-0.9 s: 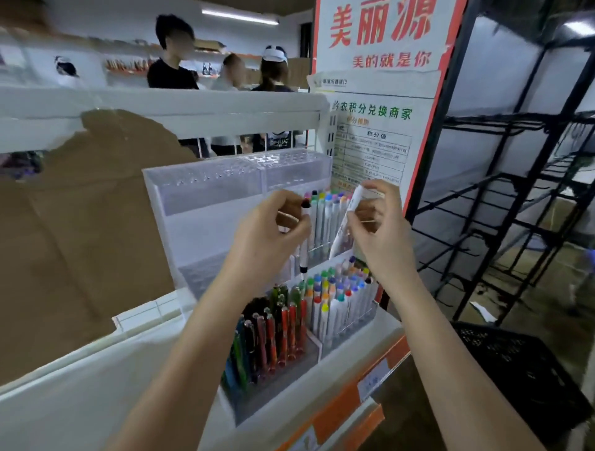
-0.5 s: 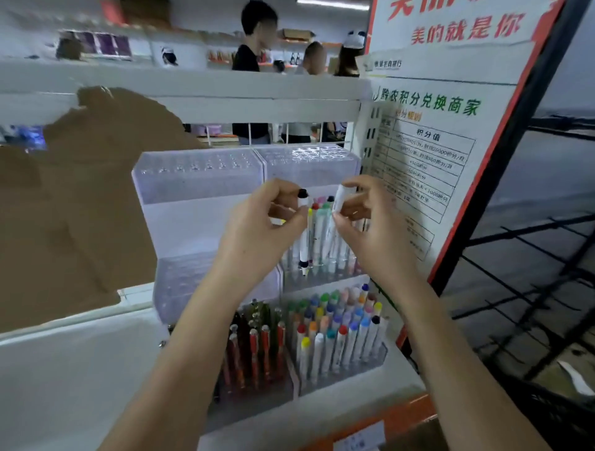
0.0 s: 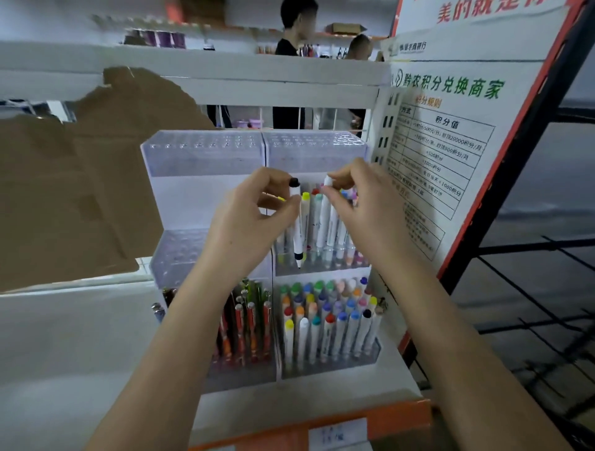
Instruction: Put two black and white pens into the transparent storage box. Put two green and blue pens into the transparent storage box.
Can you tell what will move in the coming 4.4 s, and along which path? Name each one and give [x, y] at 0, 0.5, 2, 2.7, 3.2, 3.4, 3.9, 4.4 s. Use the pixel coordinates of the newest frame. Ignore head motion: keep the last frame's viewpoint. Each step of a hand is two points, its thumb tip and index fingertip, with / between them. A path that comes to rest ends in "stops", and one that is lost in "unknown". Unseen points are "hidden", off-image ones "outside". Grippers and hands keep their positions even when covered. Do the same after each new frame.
white marker with black ends: [297, 223] [295, 227] [318, 245] hidden hidden hidden hidden hidden
all-white marker: [324, 216] [319, 232] [322, 243] stops
left hand: [297, 194]/[298, 185] [298, 198]/[298, 188] [298, 280]/[298, 276] outside outside outside outside outside
right hand: [321, 186]/[331, 183] [315, 199]/[323, 202] [304, 201]/[314, 207] outside outside outside outside outside

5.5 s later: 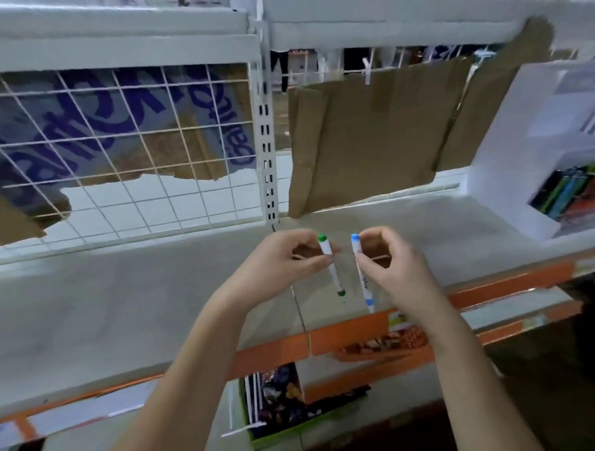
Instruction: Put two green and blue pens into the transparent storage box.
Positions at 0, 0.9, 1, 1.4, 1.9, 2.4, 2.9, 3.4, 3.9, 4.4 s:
white marker with green ends: [332, 267] outside outside outside outside outside outside outside outside outside
white marker with blue ends: [363, 272] outside outside outside outside outside outside stops
left hand: [334, 256]/[341, 251] outside outside outside outside outside outside outside outside outside
right hand: [351, 249]/[350, 242] outside outside outside outside outside outside outside outside outside

